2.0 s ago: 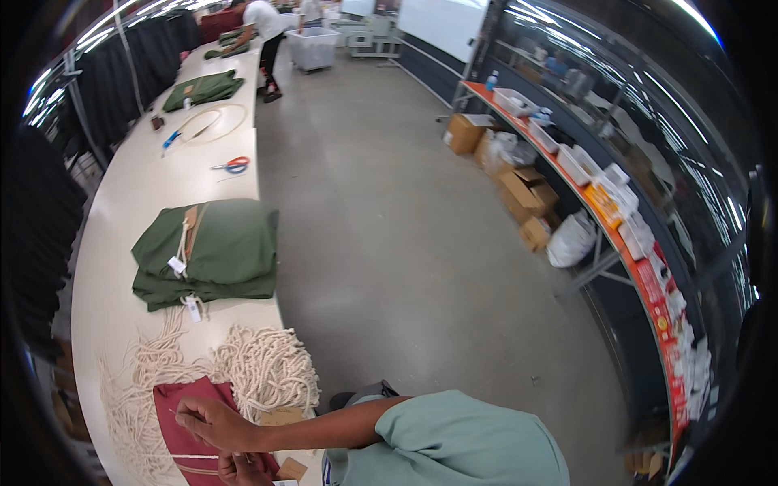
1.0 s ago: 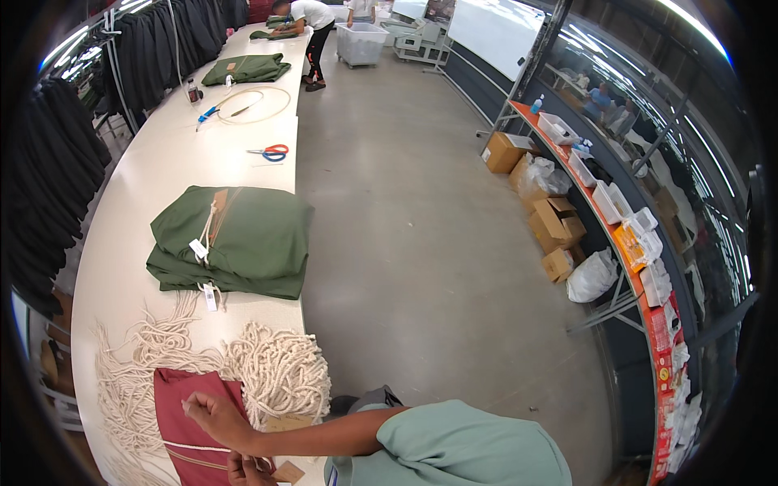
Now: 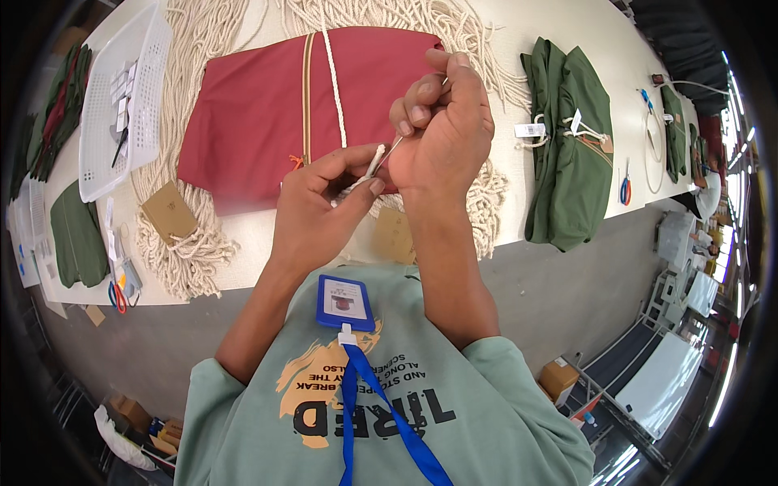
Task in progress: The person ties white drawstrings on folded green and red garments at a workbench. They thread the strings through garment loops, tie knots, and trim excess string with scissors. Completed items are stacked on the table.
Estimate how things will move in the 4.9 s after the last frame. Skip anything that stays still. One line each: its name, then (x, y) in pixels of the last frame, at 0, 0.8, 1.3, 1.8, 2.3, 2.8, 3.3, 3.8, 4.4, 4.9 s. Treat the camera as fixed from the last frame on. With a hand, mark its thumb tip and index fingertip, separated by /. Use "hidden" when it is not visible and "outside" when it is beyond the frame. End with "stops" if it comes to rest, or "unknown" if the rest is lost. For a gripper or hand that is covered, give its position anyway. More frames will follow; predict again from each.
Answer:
red hooded jacket: (304, 115) (304, 115) (304, 115) (304, 115) (304, 115) (304, 115) (304, 115) (310, 118) (309, 110) (312, 156)
white drawstring: (337, 97) (329, 106) (306, 120) (384, 92) (392, 89) (392, 93) (393, 87) (388, 86) (384, 66) (385, 96)
thin metal threading needle: (399, 139) (391, 139) (354, 215) (343, 166) (337, 138) (320, 155) (324, 146) (322, 115) (319, 70) (325, 136)
left hand: (373, 184)/(383, 151) (367, 215)/(385, 207) (353, 216)/(346, 193) (291, 205)/(280, 198) (274, 150)/(269, 141) (297, 198)/(286, 195) (247, 123)/(267, 124) (299, 202)/(302, 202) (317, 141)/(326, 138) (239, 266)/(232, 255)
right hand: (463, 58)/(436, 60) (419, 73)/(352, 74) (371, 185)/(362, 173) (355, 153)/(353, 150) (356, 170)/(359, 165) (340, 180)/(345, 177) (345, 175)/(346, 170) (326, 151)/(331, 147) (318, 99)/(319, 98) (337, 166)/(341, 164)

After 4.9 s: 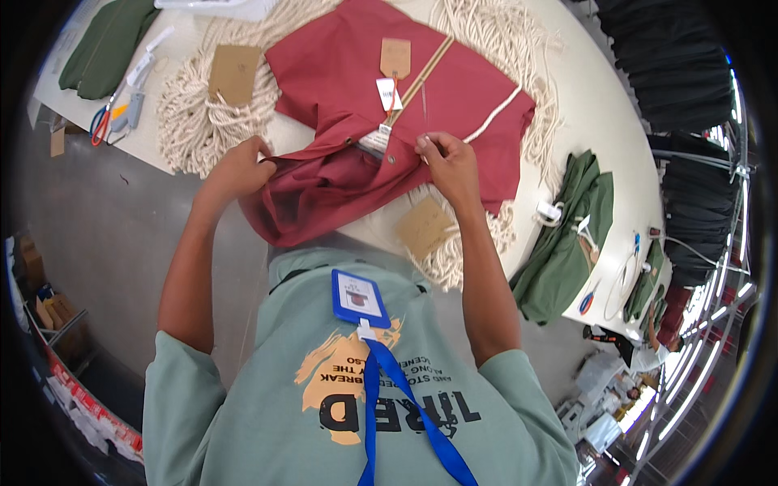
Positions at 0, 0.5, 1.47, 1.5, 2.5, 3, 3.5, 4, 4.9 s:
red hooded jacket: (389, 122) (394, 118) (390, 131) (389, 131) (408, 126) (404, 120) (406, 112) (408, 106) (415, 104)
thin metal threading needle: (425, 112) (418, 128) (405, 156) (406, 157) hidden hidden hidden hidden hidden
left hand: (267, 166)/(266, 152) (374, 202)/(360, 192) (378, 166)/(369, 161) (377, 166)/(369, 162) (382, 173)/(383, 173) (383, 165)/(385, 165) (380, 169)/(383, 171) (326, 202)/(322, 202) (320, 206)/(316, 197)
right hand: (420, 139)/(418, 141) (480, 145)/(478, 137) (442, 155)/(439, 156) (442, 154)/(439, 155) (401, 159)/(400, 153) (395, 153)/(394, 146) (393, 179)/(385, 164) (381, 160)/(381, 155) (367, 178)/(358, 166)

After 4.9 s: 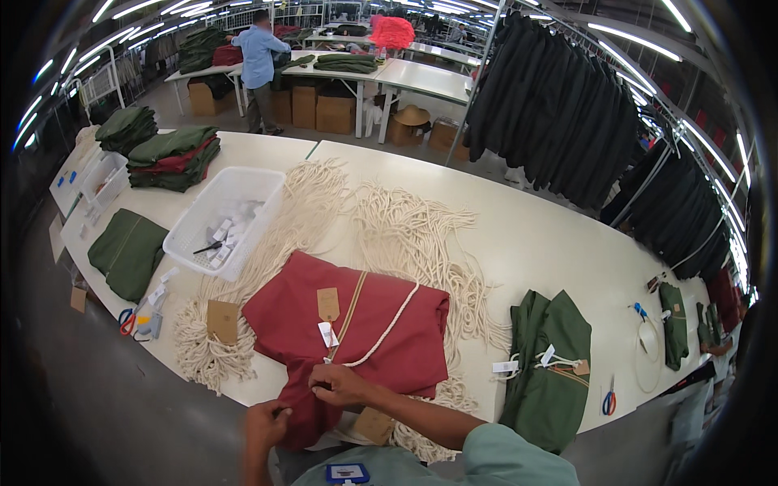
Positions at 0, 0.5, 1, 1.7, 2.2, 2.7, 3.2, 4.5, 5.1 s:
red hooded jacket: (346, 334) (343, 332) (345, 332) (341, 330) (341, 331) (342, 331) (338, 345) (371, 356) (378, 361)
white drawstring: (391, 326) (387, 324) (388, 323) (389, 322) (385, 316) (385, 314) (399, 299) (376, 348) (378, 348)
left hand: (290, 412)/(288, 406) (305, 398)/(300, 395) (307, 394)/(304, 390) (298, 398)/(298, 391) (287, 403)/(284, 398) (286, 404)/(286, 401) (271, 415)/(274, 412) (336, 385)/(337, 385) (324, 377)/(334, 378)
right hand: (319, 392)/(311, 384) (326, 384)/(318, 378) (320, 385)/(315, 379) (332, 377)/(321, 370) (335, 373)/(325, 366) (336, 370)/(322, 362) (370, 339)/(362, 334) (349, 403)/(356, 403) (338, 388)/(347, 392)

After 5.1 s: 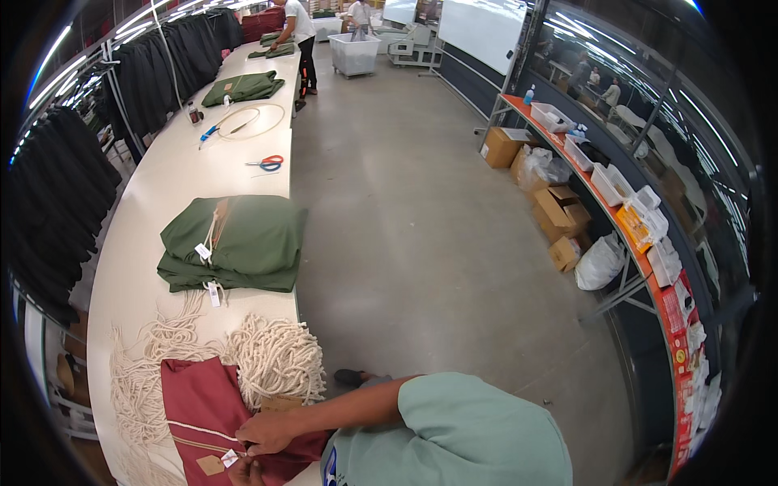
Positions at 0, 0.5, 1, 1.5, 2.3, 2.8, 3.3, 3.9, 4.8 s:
red hooded jacket: (216, 425) (222, 431) (226, 431) (223, 432) (222, 429) (225, 440) (222, 445) (209, 430) (214, 416)
white drawstring: (202, 429) (206, 432) (207, 433) (204, 434) (199, 437) (195, 448) (191, 444) (185, 436) (193, 444)
left hand: (256, 464)/(254, 455) outside/(255, 482) outside/(254, 484) outside/(255, 483) (259, 485)/(259, 484) outside outside outside (247, 468)/(246, 465)
right hand: (253, 454)/(257, 444) (268, 443)/(267, 431) (266, 445)/(268, 437) (263, 460)/(266, 451) outside/(255, 479) (226, 467)/(242, 457) (226, 480)/(237, 466) outside (254, 446)/(247, 443)

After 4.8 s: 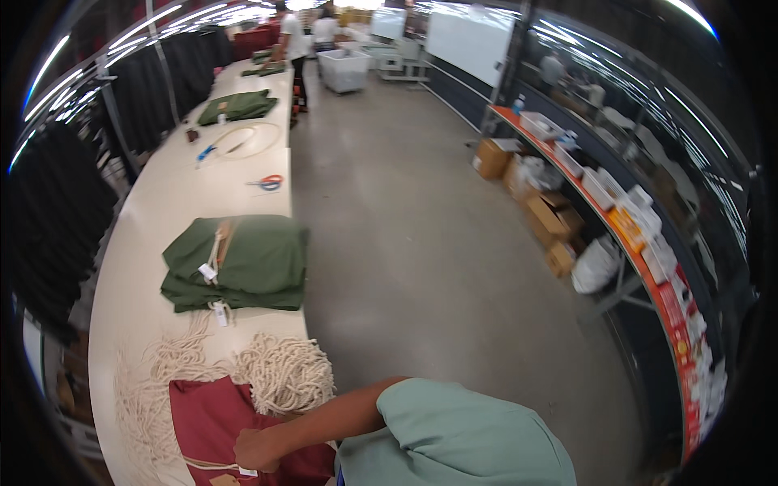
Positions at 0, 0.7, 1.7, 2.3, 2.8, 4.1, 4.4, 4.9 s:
red hooded jacket: (229, 435) (232, 433) (231, 435) (231, 437) (232, 439) (238, 468) (245, 478) (246, 476)
left hand: (265, 485)/(264, 483) outside/(261, 482) outside/(260, 483) outside outside outside outside outside
right hand: (271, 464)/(264, 460) (269, 478)/(265, 468) (272, 474)/(268, 471) (276, 476)/(273, 475) (278, 477)/(278, 476) (293, 458)/(296, 448) (289, 460)/(287, 449) (295, 458)/(301, 447)

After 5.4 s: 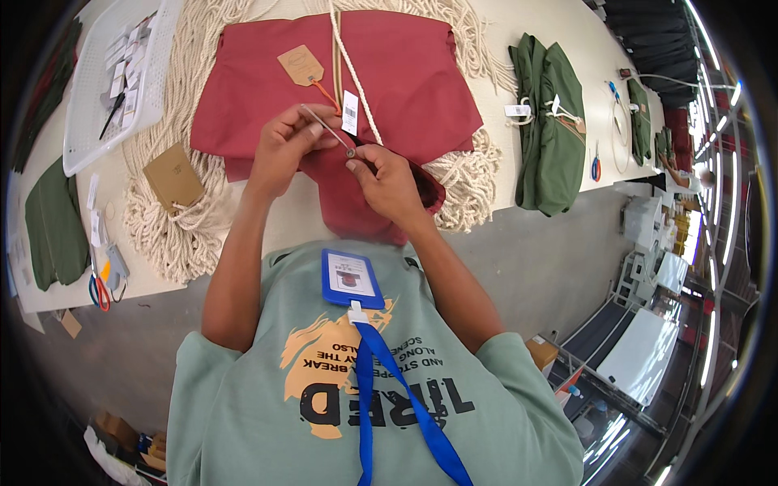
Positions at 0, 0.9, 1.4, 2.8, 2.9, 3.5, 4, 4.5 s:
red hooded jacket: (340, 107) (345, 103) (347, 97) (347, 111) (349, 111) (364, 141) (347, 134) (331, 127)
white drawstring: (354, 79) (357, 71) (359, 69) (350, 92) (350, 92) (350, 92) (327, 125) (314, 116)
thin metal threading needle: (326, 126) (315, 124) (303, 116) (297, 41) stops
left hand: (319, 125)/(332, 114) (337, 155)/(341, 150) (329, 142)/(335, 142) (340, 239)/(348, 226) (331, 246)/(336, 237) (341, 287)/(330, 289) (377, 304)/(362, 291) (391, 292)/(366, 277)
right hand: (350, 165)/(351, 156) (351, 157)/(350, 151) (343, 153)/(342, 150) (360, 237)/(384, 232) (354, 239)/(379, 233) (363, 208)/(383, 200) (317, 97)/(320, 91) (287, 69)/(301, 60)

